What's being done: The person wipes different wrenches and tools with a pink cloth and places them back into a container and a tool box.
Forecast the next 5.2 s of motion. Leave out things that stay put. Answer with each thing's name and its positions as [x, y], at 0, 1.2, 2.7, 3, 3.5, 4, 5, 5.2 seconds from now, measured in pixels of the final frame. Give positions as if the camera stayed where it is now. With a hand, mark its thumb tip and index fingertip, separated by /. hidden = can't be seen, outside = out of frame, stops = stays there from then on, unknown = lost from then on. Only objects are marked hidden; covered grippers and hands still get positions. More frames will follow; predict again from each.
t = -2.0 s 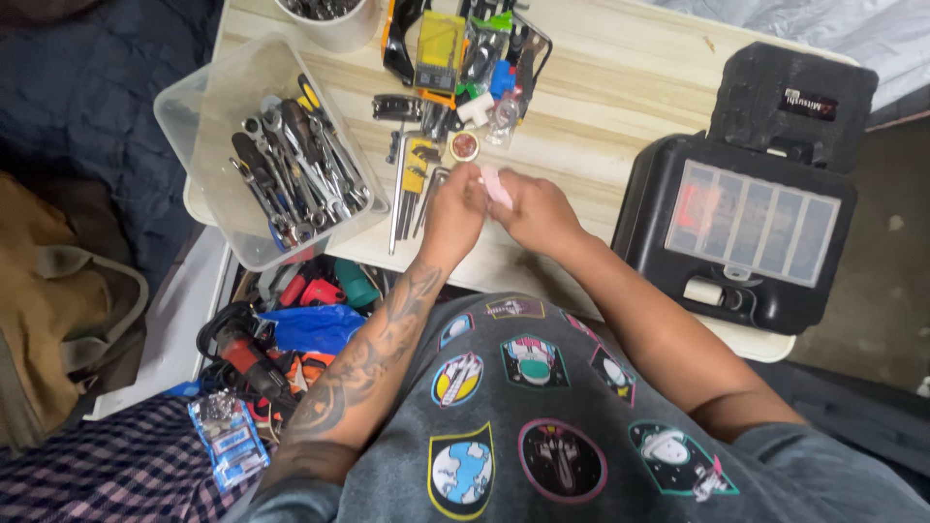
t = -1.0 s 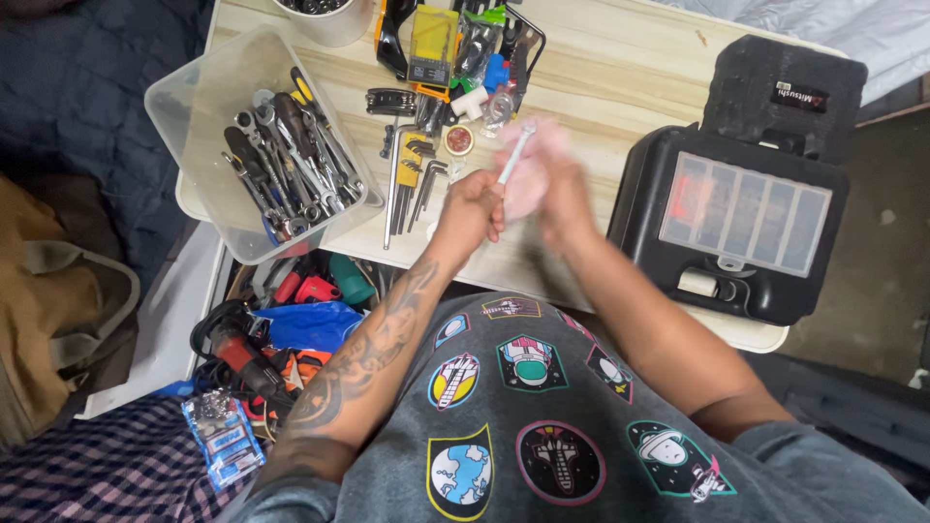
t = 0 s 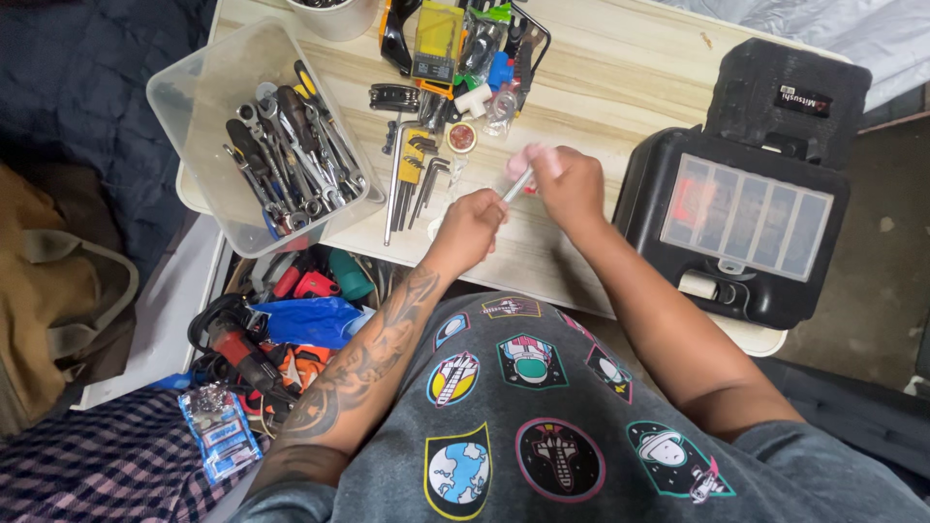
pink cloth: [533, 163] [487, 211] [459, 200] [459, 200] [459, 200] [482, 193] [510, 237] [514, 222]
slim silver wrench: [517, 186] [453, 158] hidden hidden hidden hidden hidden hidden
large silver open-end wrench: [449, 196] [449, 196] [449, 196] [449, 196] hidden hidden [462, 197] [471, 193]
left hand: [498, 208]/[504, 219] [461, 188]/[469, 185] [349, 207]/[350, 183] [351, 211]/[348, 196] [334, 190]/[329, 167] [459, 222]/[456, 219] [458, 221]/[452, 219] [467, 217]/[463, 213]
right hand: [531, 152]/[522, 166] [473, 171]/[472, 170] [346, 180]/[365, 183] [354, 189]/[369, 187] [329, 185]/[333, 179] [476, 239]/[472, 209] [507, 232]/[511, 218] [512, 210]/[510, 204]

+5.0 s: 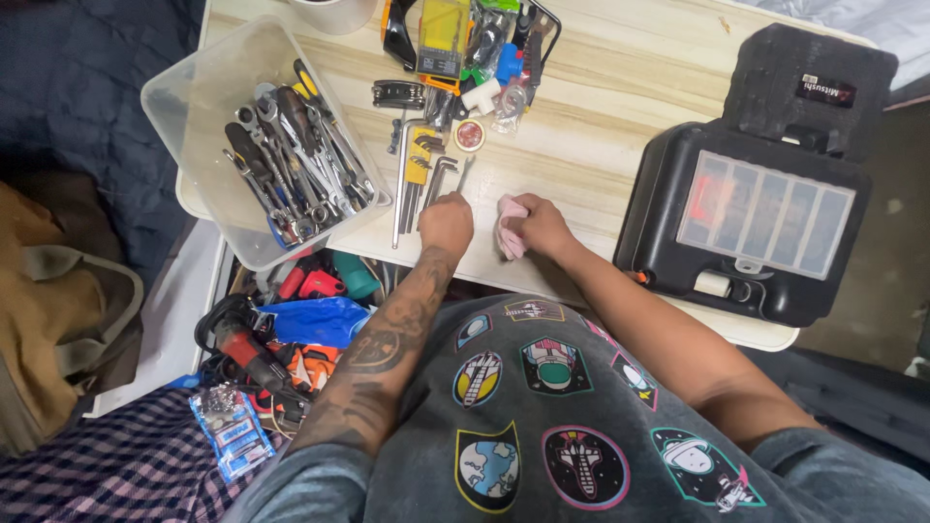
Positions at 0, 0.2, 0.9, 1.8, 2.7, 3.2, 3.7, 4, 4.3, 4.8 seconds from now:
pink cloth: [510, 227] [513, 211] [557, 122] [545, 147] [527, 153] [527, 183] [537, 185] [616, 117] [554, 134] [563, 130]
large silver open-end wrench: [461, 186] [471, 182] [553, 192] [532, 187] [544, 149] [513, 148] [522, 172] [541, 171] [538, 171] [551, 162]
left hand: [457, 211]/[451, 209] [466, 207]/[462, 203] [556, 192]/[558, 194] [521, 191]/[540, 193] [524, 182]/[536, 192] [481, 144]/[482, 118] [521, 165]/[508, 193] [519, 183]/[508, 186] [526, 189]/[523, 191] [546, 181]/[540, 183]
right hand: [507, 222]/[511, 208] [511, 199]/[510, 194] [574, 87]/[564, 104] [515, 137]/[536, 150] [538, 122]/[529, 121] [515, 171]/[523, 175] [515, 194]/[539, 187] [640, 75]/[622, 89] [552, 114]/[560, 118] [593, 81]/[571, 104]

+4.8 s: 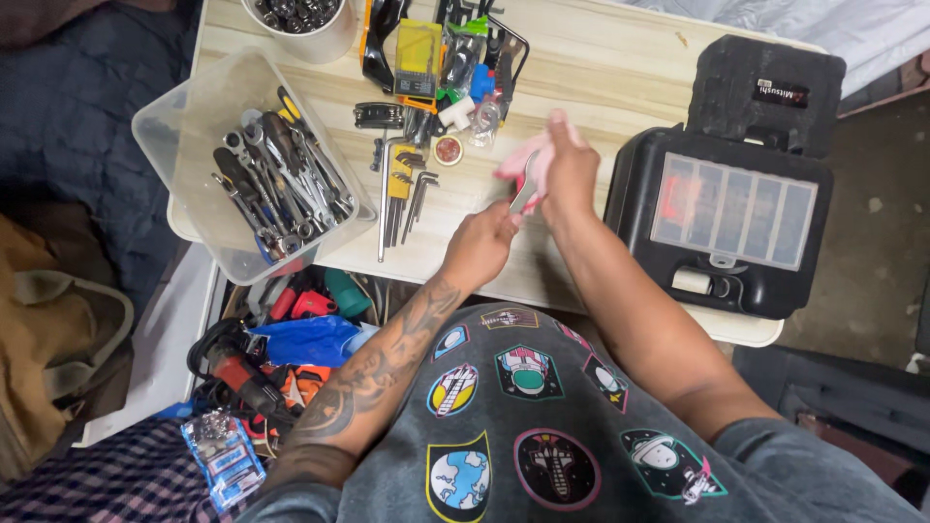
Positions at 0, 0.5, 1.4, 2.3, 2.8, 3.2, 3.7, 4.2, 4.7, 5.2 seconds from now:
pink cloth: [530, 166] [487, 178] [534, 171] [552, 191] [515, 168] [525, 189] [470, 236] stops
large silver open-end wrench: [522, 196] [498, 190] [519, 208] [521, 217] [501, 206] [474, 192] [424, 173] [335, 174] [342, 183] [359, 182]
left hand: [518, 214]/[513, 216] [497, 203]/[507, 224] [512, 218]/[514, 251] [504, 238]/[497, 269] [494, 206]/[504, 231] [467, 221]/[476, 230] [423, 196]/[442, 204] [344, 197]/[363, 190] [358, 202]/[364, 204] [367, 202]/[369, 206]
right hand: [556, 118]/[538, 139] [507, 164]/[498, 157] [583, 116]/[539, 147] [582, 115]/[566, 141] [522, 158]/[503, 183] [525, 163]/[525, 178] [461, 190]/[466, 196] [376, 223]/[365, 211] [364, 223]/[363, 205] [363, 238]/[372, 205]

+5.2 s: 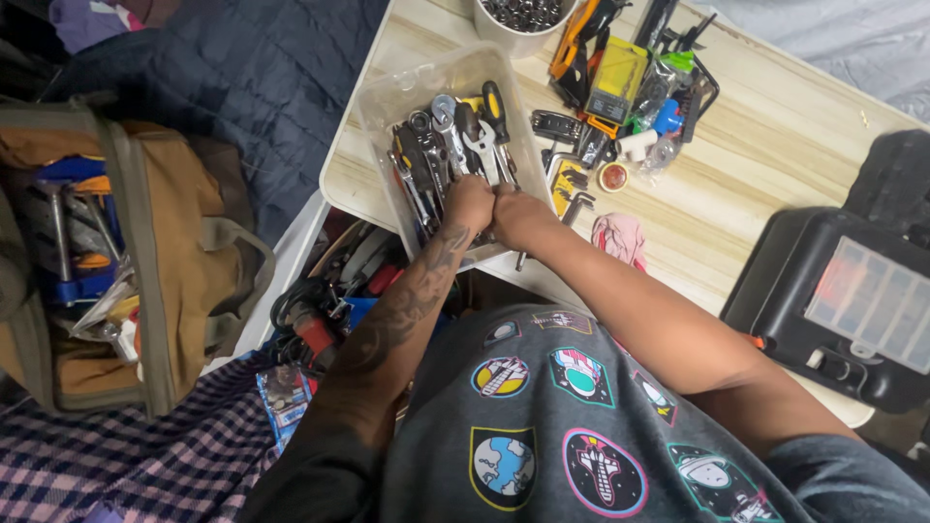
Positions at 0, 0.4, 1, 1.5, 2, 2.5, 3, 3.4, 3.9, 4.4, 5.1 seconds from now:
pink cloth: [620, 240] [620, 240] [610, 220] [613, 235] [646, 248] [678, 235] [667, 236] [673, 229] [663, 243] [664, 242] [669, 257]
small silver hex key: hidden hidden hidden hidden [611, 214] [648, 220] [631, 220] [633, 217] [635, 213] [637, 209] [633, 204]
left hand: [489, 190]/[488, 193] [478, 191]/[474, 194] [601, 239]/[594, 236] [552, 228]/[552, 217] [611, 237]/[605, 236] [656, 248]/[663, 248] [633, 248]/[639, 246] [639, 235]/[651, 233] [647, 211]/[651, 201] [630, 204]/[634, 205] [620, 197]/[622, 196]
right hand: [489, 223]/[501, 193] [487, 217]/[484, 193] [594, 252]/[597, 224] [604, 259]/[610, 236] [638, 240]/[647, 222] [674, 198]/[666, 211] [675, 196]/[660, 200] [657, 203]/[648, 202] [647, 225]/[641, 222] [648, 233]/[653, 226] [653, 233]/[642, 234]

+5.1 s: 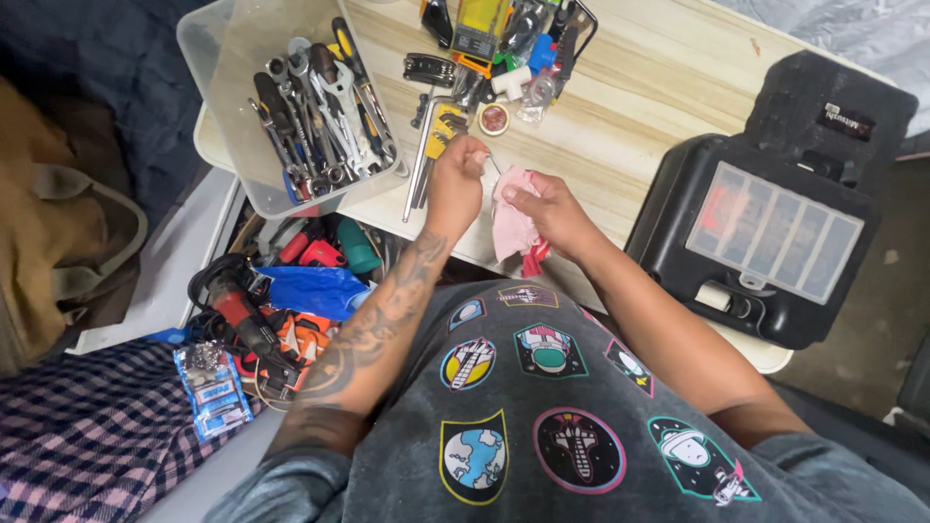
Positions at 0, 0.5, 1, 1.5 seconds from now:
pink cloth: [516, 216] [518, 218] [527, 193] [527, 201]
small silver hex key: [493, 163] [492, 180] [506, 181] hidden
left hand: [481, 156]/[484, 155] [487, 169]/[497, 173] [507, 203]/[521, 190] [499, 203]/[508, 195]
right hand: [510, 193]/[503, 194] [517, 201]/[516, 198] [522, 153]/[513, 156] [519, 165]/[515, 167]

